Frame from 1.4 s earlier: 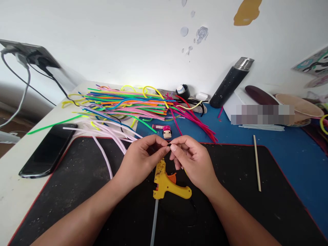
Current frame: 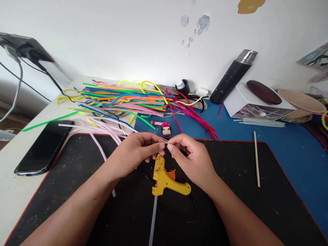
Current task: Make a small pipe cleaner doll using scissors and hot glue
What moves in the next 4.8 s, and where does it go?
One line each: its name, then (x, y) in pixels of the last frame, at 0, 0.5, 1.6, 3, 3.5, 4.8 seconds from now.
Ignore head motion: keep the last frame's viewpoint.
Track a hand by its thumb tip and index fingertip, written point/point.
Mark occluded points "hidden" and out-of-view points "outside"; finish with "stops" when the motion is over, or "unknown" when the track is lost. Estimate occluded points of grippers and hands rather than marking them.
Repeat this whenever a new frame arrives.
scissors with red and yellow handles: (180, 153) (180, 153) (180, 153) (190, 162) (197, 174) (191, 136)
long black pipe cleaner: (167, 143) (166, 145) (172, 139) (176, 130) (179, 130) (229, 203)
left hand: (171, 147)/(165, 150) (171, 147)/(165, 151) (161, 139)/(157, 142) (149, 127)/(146, 132) (151, 128)/(147, 132) (156, 154)/(157, 155)
right hand: (169, 145)/(168, 148) (169, 146)/(166, 150) (185, 133)/(183, 137) (205, 175)/(195, 166) (208, 189)/(202, 179) (184, 150)/(186, 140)

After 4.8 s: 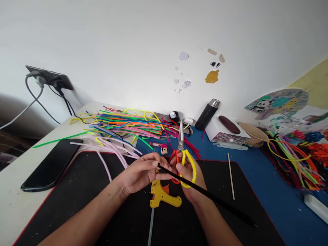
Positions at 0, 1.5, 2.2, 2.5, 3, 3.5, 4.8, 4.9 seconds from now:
scissors with red and yellow handles: (181, 152) (180, 154) (162, 176) (158, 170) (153, 163) stops
long black pipe cleaner: (202, 191) (184, 153) (161, 131) (167, 133) (171, 134) (171, 135) (169, 132) (169, 132)
left hand: (160, 164)/(159, 166) (151, 145)/(148, 149) (140, 136)/(137, 141) (142, 138)/(140, 142) (144, 139)/(143, 144) stops
right hand: (177, 163)/(178, 157) (176, 157)/(175, 162) (155, 192)/(164, 193) (149, 183)/(158, 184) (144, 177)/(154, 177) (142, 177)/(155, 177) (143, 175)/(156, 168) (143, 175)/(156, 166)

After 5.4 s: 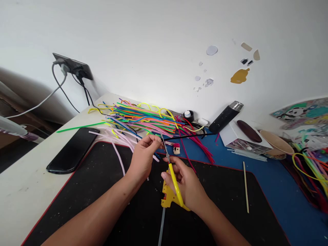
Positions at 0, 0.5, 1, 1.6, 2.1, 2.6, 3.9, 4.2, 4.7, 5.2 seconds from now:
scissors with red and yellow handles: (170, 163) (169, 162) (169, 162) (170, 159) (198, 175) (201, 173) (197, 180) (197, 178) (195, 182) (198, 181)
long black pipe cleaner: (186, 136) (185, 135) (183, 134) (181, 142) stops
tiny black pipe cleaner snippet: hidden hidden hidden (160, 142) (165, 145) (171, 150) (174, 153) (174, 153) (169, 157) hidden
left hand: (163, 139)/(160, 143) (162, 139)/(159, 142) (161, 139)/(159, 143) (160, 138)/(158, 143) (167, 141)/(163, 146) (173, 146)/(168, 152) (178, 151)/(172, 156) (177, 154)/(171, 157) (168, 157)/(167, 159) (167, 156)/(166, 158)
right hand: (158, 174)/(162, 162) (160, 169)/(161, 165) (164, 170)/(160, 165) (160, 165)/(161, 162) (197, 182)/(195, 175) (205, 182)/(201, 169) (202, 189)/(197, 178) (197, 188)/(194, 181) (196, 190)/(191, 185) (200, 187)/(193, 183)

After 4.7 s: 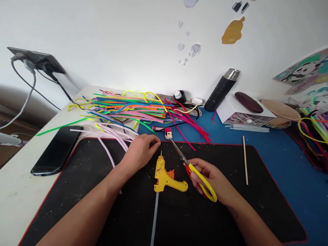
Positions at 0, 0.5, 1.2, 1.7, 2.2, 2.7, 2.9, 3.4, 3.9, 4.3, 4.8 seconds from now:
scissors with red and yellow handles: (188, 164) (191, 163) (192, 163) (188, 157) (194, 166) (195, 152) (194, 138) (188, 132) (192, 140) (178, 150) (178, 154)
tiny black pipe cleaner snippet: (160, 143) hidden hidden hidden hidden (176, 160) (170, 152) (166, 147) (156, 130) (149, 126) (151, 127)
left hand: (158, 143)/(159, 146) (158, 143)/(158, 145) (159, 144)/(160, 145) (158, 141)/(159, 144) (161, 141)/(159, 142) (179, 161)/(174, 159) (172, 154)/(171, 151) (166, 148)/(166, 149) (158, 132)/(157, 136) (151, 125)/(147, 130) (153, 126)/(150, 131)
right hand: (187, 172)/(185, 168) (192, 169)/(187, 165) (193, 169)/(187, 166) (191, 164)/(182, 158) (191, 174)/(190, 169) (204, 153)/(187, 149) (204, 136)/(184, 137) (201, 129)/(179, 132) (198, 132)/(178, 139) (173, 148)/(166, 153) (168, 155)/(167, 157)

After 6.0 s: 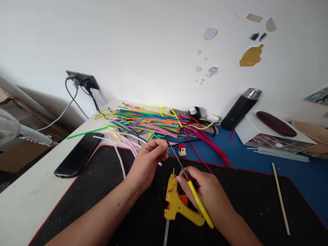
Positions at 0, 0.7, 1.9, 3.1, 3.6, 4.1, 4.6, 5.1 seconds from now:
scissors with red and yellow handles: (188, 180) (188, 180) (194, 174) (211, 162) (214, 160) stops
small pink and white doll body: (172, 144) (172, 144) (172, 144) (172, 144) (172, 144) (172, 144) (174, 142) (176, 136)
left hand: (171, 142)/(167, 148) (171, 143)/(167, 149) (168, 162)/(169, 164) (153, 136)/(152, 137) (166, 148)/(168, 145) (168, 141)/(172, 141) (173, 144)/(174, 144) (180, 147)/(174, 138)
right hand: (177, 177)/(182, 184) (177, 176)/(180, 183) (183, 173)/(187, 179) (197, 161)/(202, 168) (202, 158)/(205, 166) (203, 158)/(205, 165) stops

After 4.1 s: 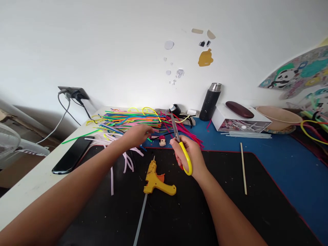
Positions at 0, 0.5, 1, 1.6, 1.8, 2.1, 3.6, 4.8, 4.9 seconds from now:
scissors with red and yellow handles: (179, 141) (179, 141) (180, 141) (181, 140) (181, 140) (180, 141) (180, 141) (171, 150) (171, 150)
small pink and white doll body: (155, 137) (156, 135) (156, 130) (160, 136) (159, 136) (162, 136) (149, 123) (148, 127) (148, 127)
left hand: (149, 134)/(154, 134) (155, 137)/(156, 138) (159, 138)/(155, 132) (160, 145)/(160, 135) (158, 145)/(159, 134) (162, 145)/(161, 135) (153, 121)/(151, 129) (153, 124)/(145, 135) (153, 125)/(144, 136)
right hand: (168, 140)/(173, 147) (168, 140)/(173, 147) (169, 139)/(174, 146) (171, 138)/(176, 146) (169, 139)/(174, 146) (169, 139)/(175, 147) (170, 138)/(173, 146) (160, 148)/(164, 154) (160, 148)/(164, 154)

